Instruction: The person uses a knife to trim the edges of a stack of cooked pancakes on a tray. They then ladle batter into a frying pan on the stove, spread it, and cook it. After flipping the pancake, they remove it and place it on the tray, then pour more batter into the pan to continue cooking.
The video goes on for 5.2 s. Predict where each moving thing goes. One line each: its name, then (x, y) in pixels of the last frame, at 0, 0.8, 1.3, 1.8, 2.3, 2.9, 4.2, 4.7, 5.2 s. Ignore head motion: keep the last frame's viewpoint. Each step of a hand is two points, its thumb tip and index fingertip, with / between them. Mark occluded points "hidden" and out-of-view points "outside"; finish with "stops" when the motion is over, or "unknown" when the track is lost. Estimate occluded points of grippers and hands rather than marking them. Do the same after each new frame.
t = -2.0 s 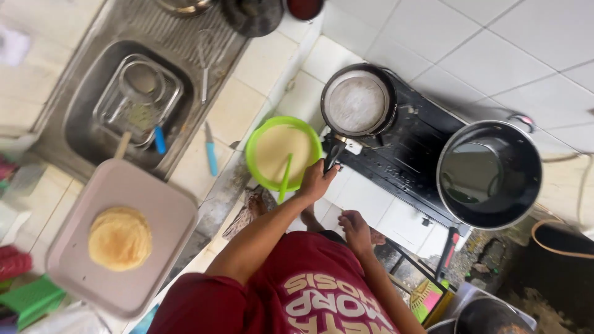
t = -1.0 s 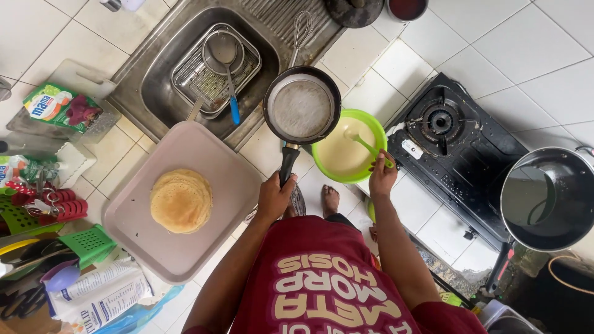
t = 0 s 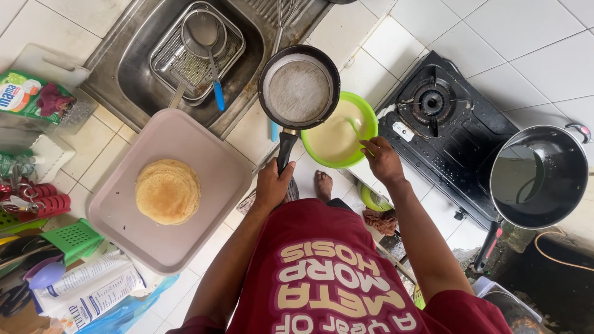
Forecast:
small black frying pan: (299, 88) (299, 86) (302, 84) (297, 87) (309, 90) (316, 95) (323, 95) (349, 115) (342, 114)
green plastic ladle: (359, 136) (364, 152) (374, 141) (383, 149) (405, 156) (405, 158) (410, 152) (371, 130) (369, 125)
left hand: (292, 163)/(285, 172) (296, 162)/(287, 170) (297, 159)/(288, 170) (292, 162)/(284, 172) (298, 160)/(290, 169) (303, 162)/(293, 169) (307, 162)/(297, 168) (321, 177)/(310, 181) (314, 174)/(302, 177)
right hand: (362, 148)/(360, 141) (392, 154)/(385, 152) (408, 147)/(399, 143) (419, 157)/(409, 153) (449, 168)/(437, 162) (452, 170)/(440, 164) (458, 167)/(447, 159) (404, 146)/(398, 137) (385, 156)/(383, 145)

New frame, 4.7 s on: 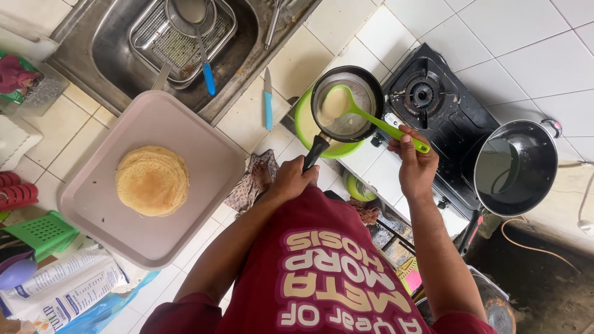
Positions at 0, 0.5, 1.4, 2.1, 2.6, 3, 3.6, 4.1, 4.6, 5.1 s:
small black frying pan: (347, 104) (341, 103) (357, 86) (342, 104) (334, 86) (343, 77) (375, 81) (368, 100) (345, 111) (332, 114)
green plastic ladle: (374, 120) (373, 115) (415, 117) (412, 119) (410, 118) (410, 117) (423, 121) (414, 124) (404, 123) (396, 127)
left hand: (317, 167)/(305, 171) (310, 164)/(298, 167) (322, 157)/(313, 163) (313, 162)/(302, 170) (303, 159)/(290, 160) (307, 156)/(295, 158) (334, 162)/(323, 163) (332, 170)/(318, 178) (313, 170)/(300, 183) (299, 175)/(284, 180)
right hand: (406, 137)/(400, 127) (388, 147)/(386, 136) (444, 160)/(443, 147) (436, 159)/(435, 145) (436, 159)/(434, 143) (429, 169)/(430, 155) (448, 187)/(456, 171) (435, 179)/(439, 164) (424, 170)/(425, 157) (421, 170)/(418, 158)

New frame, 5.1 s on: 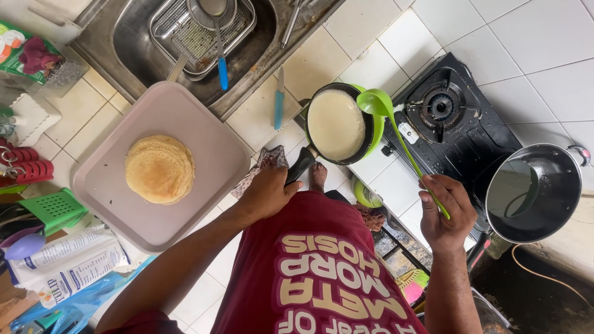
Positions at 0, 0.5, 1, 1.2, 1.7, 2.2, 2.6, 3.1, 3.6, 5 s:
small black frying pan: (340, 123) (343, 116) (362, 91) (361, 87) (360, 82) (370, 86) (366, 94) (342, 109) (331, 121) (315, 119)
green plastic ladle: (403, 145) (407, 144) (438, 146) (456, 140) (473, 146) (389, 157) (370, 159) (368, 158) (366, 161) (351, 151)
left hand: (300, 182)/(285, 184) (296, 182)/(282, 180) (311, 169)/(294, 170) (313, 167)/(297, 167) (324, 168)/(314, 167) (331, 170)/(319, 180) (325, 181)/(315, 192) (312, 188)/(309, 201) (301, 191)/(300, 201) (280, 188)/(268, 191)
right hand: (423, 192)/(422, 179) (427, 194)/(426, 180) (457, 212)/(464, 197) (490, 208)/(493, 189) (509, 202)/(501, 189) (402, 168)/(400, 161) (365, 158)/(366, 153) (366, 161)/(367, 154) (365, 165)/(369, 160) (365, 169)/(365, 167)

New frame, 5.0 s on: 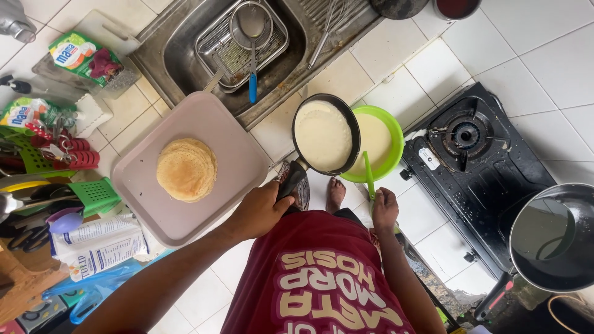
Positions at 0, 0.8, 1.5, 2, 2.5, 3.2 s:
small black frying pan: (326, 135) (484, 130) (498, 132) (498, 129) (499, 128) (502, 134)
left hand: (290, 197)/(279, 199) (414, 184)/(401, 180) (440, 182)/(428, 182) (443, 180)/(429, 176) (441, 181)/(427, 171) (402, 197)/(398, 182)
right hand: (381, 191)/(381, 189) (417, 199)/(415, 194) (431, 224)/(426, 218) (426, 213)/(421, 208) (422, 212)/(418, 208) (403, 211)/(399, 210)

